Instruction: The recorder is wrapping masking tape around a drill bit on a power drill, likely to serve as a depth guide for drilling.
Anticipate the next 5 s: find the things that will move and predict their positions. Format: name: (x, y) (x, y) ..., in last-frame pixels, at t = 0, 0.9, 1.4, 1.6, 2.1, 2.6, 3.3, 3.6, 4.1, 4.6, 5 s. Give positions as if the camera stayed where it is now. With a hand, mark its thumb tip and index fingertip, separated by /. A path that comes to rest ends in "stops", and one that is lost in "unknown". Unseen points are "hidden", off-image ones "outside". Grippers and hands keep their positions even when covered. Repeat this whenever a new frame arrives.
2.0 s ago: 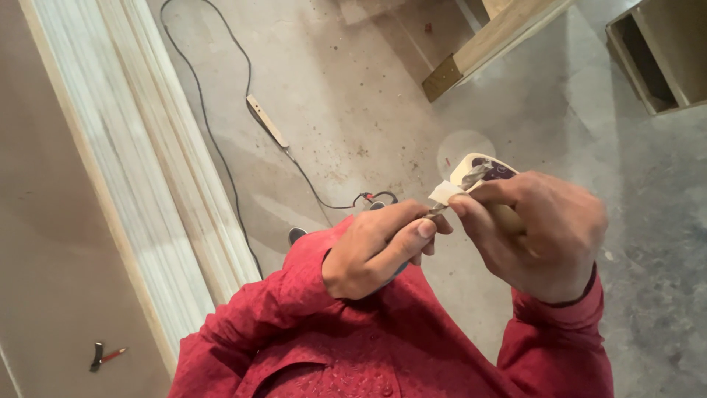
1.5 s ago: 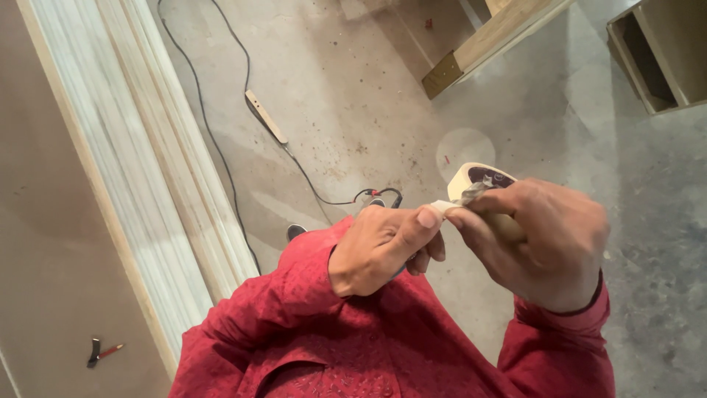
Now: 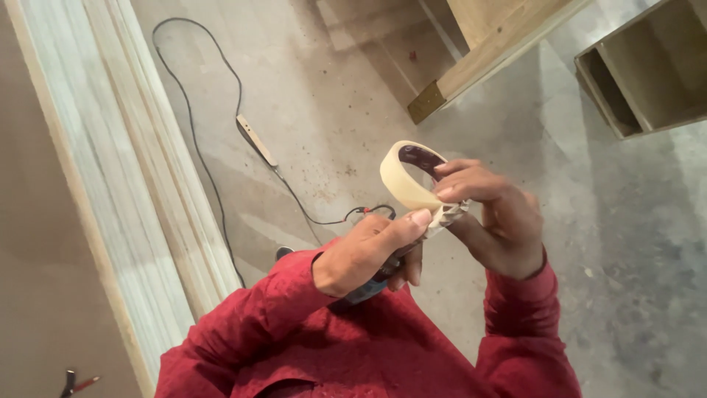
roll of cream masking tape: (415, 176) (417, 181) (393, 174) (376, 183) (410, 218) (461, 258) (473, 240) (476, 236) (470, 224) (466, 207) (455, 195)
teal power drill with bit: (370, 283) (383, 278) (375, 276) (369, 277) (367, 267) (364, 270) (362, 272) (365, 270) (366, 270) (369, 272) (374, 252)
left hand: (417, 213)/(409, 282) (443, 220)/(441, 265) (442, 234)/(453, 235) (437, 229)/(439, 230) (418, 221)/(434, 196) (423, 233)/(450, 201) (420, 230)/(440, 204) (421, 227)/(429, 209) (415, 228)/(414, 222) (419, 236)/(419, 234) (428, 250)/(425, 249)
right hand: (437, 214)/(447, 189) (435, 192)/(397, 162) (411, 200)/(376, 179) (400, 224)/(362, 196) (436, 298)/(418, 224) (480, 327)/(482, 277) (470, 272)/(487, 252) (461, 276)/(483, 242) (474, 261)/(486, 230) (470, 253)/(477, 223) (468, 241)/(471, 213)

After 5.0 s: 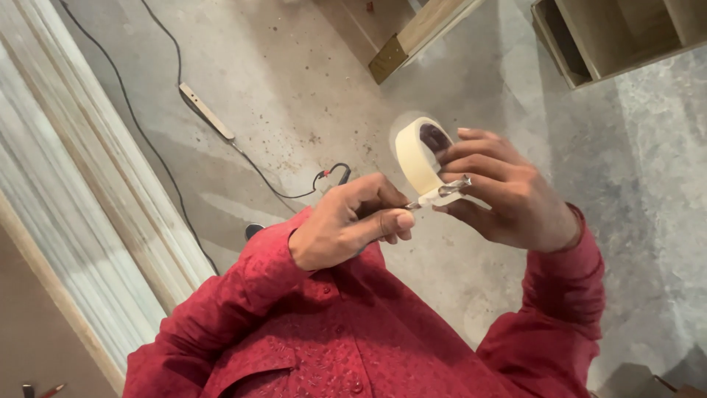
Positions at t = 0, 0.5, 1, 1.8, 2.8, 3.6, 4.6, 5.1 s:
roll of cream masking tape: (425, 158) (425, 177) (436, 192) (401, 219) (443, 224) (426, 169) (393, 214) (432, 234)
teal power drill with bit: (345, 227) (321, 212) (326, 214) (313, 208) (308, 206) (308, 210) (300, 212) (296, 215)
left hand: (401, 219)/(398, 217) (413, 234)/(419, 223) (427, 248)/(425, 240) (402, 211)/(412, 199) (397, 208)/(410, 176) (393, 217)/(399, 200) (397, 203)/(400, 183) (395, 209)/(399, 195)
right hand: (441, 205)/(443, 176) (464, 217)/(436, 187) (437, 195)/(440, 214) (405, 294)/(418, 266) (446, 269)/(454, 238) (469, 206)/(447, 186) (399, 288)/(409, 256) (423, 303)/(450, 257)

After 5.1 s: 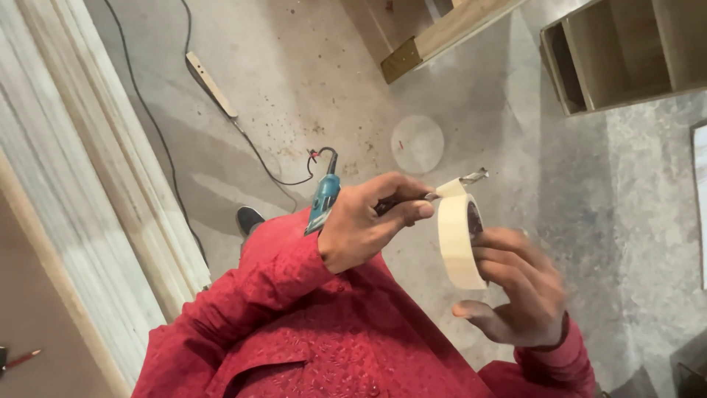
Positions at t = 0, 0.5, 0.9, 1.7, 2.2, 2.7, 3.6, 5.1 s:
roll of cream masking tape: (462, 240) (426, 231) (444, 243) (457, 195) (452, 196) (472, 214) (440, 164) (449, 226)
teal power drill with bit: (325, 205) (342, 198) (330, 197) (330, 201) (328, 207) (325, 213) (332, 207) (328, 202)
left hand: (426, 211)/(430, 198) (423, 220)/(431, 197) (410, 200)/(423, 170) (425, 212)/(442, 180) (424, 213)/(434, 183) (429, 208)/(437, 181) (433, 214)/(439, 190) (423, 199)/(434, 183)
right hand: (446, 306)/(477, 264) (385, 283)/(412, 265) (409, 292)/(444, 274) (448, 230)/(461, 206) (460, 218)/(467, 184) (460, 203)/(468, 195) (454, 188)/(469, 174) (449, 282)/(442, 246)

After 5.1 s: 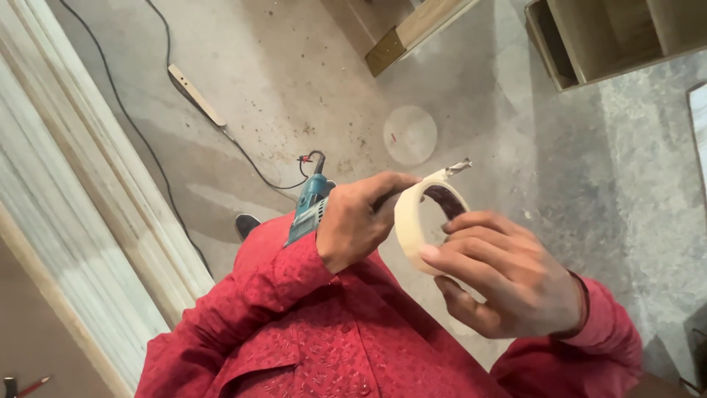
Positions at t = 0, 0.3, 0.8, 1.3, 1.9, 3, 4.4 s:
roll of cream masking tape: (432, 224) (448, 223) (446, 212) (442, 193) (432, 170) (405, 211) (409, 165)
left hand: (407, 196)/(417, 179) (405, 192)/(410, 170) (403, 201)/(416, 167) (401, 199)/(414, 165) (400, 201)/(389, 195) (411, 212)/(407, 188) (407, 218)/(403, 209)
right hand: (438, 280)/(425, 246) (442, 282)/(469, 240) (437, 260)/(454, 217) (444, 220)/(445, 174) (426, 188)/(436, 175) (415, 283)/(410, 237) (426, 196)/(419, 186)

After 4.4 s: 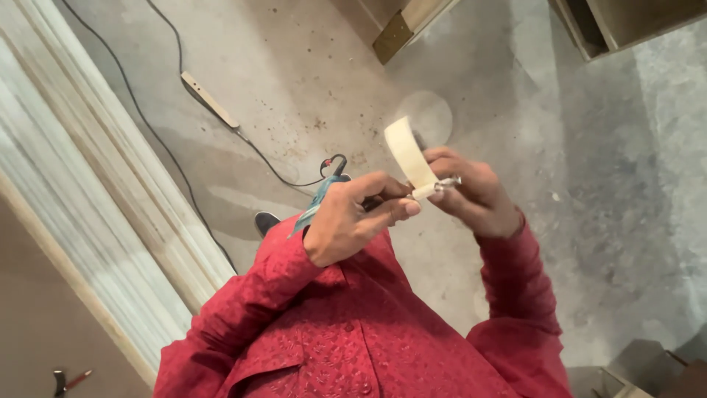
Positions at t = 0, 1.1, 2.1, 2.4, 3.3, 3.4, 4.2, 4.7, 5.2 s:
roll of cream masking tape: (411, 153) (441, 226) (432, 201) (434, 184) (421, 167) (408, 170) (305, 143) (282, 44) (268, 35)
teal power drill with bit: (317, 203) (315, 200) (307, 198) (307, 201) (281, 212) (274, 214) (222, 233) (236, 188) (275, 98)
left hand: (410, 208)/(407, 198) (405, 196)/(405, 189) (400, 184)/(396, 178) (401, 184)/(396, 177) (375, 161)/(364, 159) (363, 161)/(354, 158) (290, 171)/(293, 167) (277, 104)/(301, 121) (331, 76)/(336, 66)
right hand: (429, 184)/(423, 174) (426, 277)/(454, 253) (418, 259)/(431, 215) (417, 190)/(441, 155) (398, 152)/(403, 141) (380, 158)/(389, 149) (306, 152)/(314, 144) (312, 79)/(318, 34) outside

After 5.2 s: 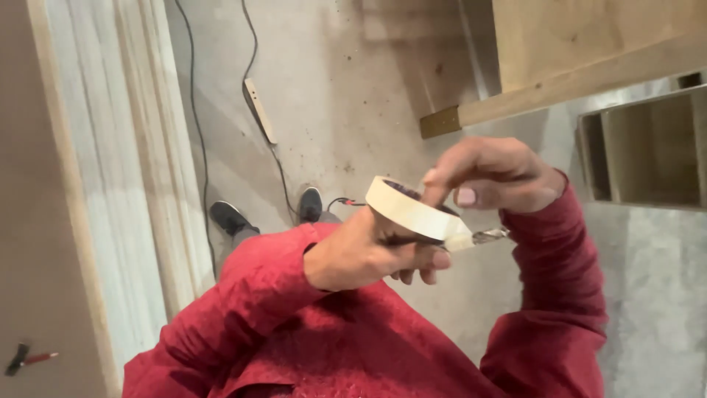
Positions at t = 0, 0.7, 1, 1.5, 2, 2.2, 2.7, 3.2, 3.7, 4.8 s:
roll of cream masking tape: (411, 209) (378, 185) (386, 244) (388, 257) (381, 231) (379, 217) (370, 199) (377, 190) (348, 164) (340, 221)
teal power drill with bit: (387, 241) (325, 217) (307, 215) (288, 229) (277, 232) (280, 232) (277, 227) (284, 195) (273, 225) (286, 190)
left hand: (444, 253)/(445, 238) (388, 212)/(396, 219) (373, 202)/(389, 205) (360, 207)/(378, 200) (350, 201)/(365, 186) (348, 198)/(358, 177) (341, 199)/(349, 174) (340, 185)/(342, 173) (336, 197)/(337, 191) (343, 194)/(364, 172)
right hand: (464, 195)/(437, 171) (370, 276)/(368, 216) (368, 328)/(404, 293) (379, 301)/(404, 279) (353, 299)/(388, 232) (365, 228)/(398, 177) (367, 193)/(382, 184) (370, 178)/(381, 171) (377, 176)/(377, 162) (297, 301)/(319, 256)

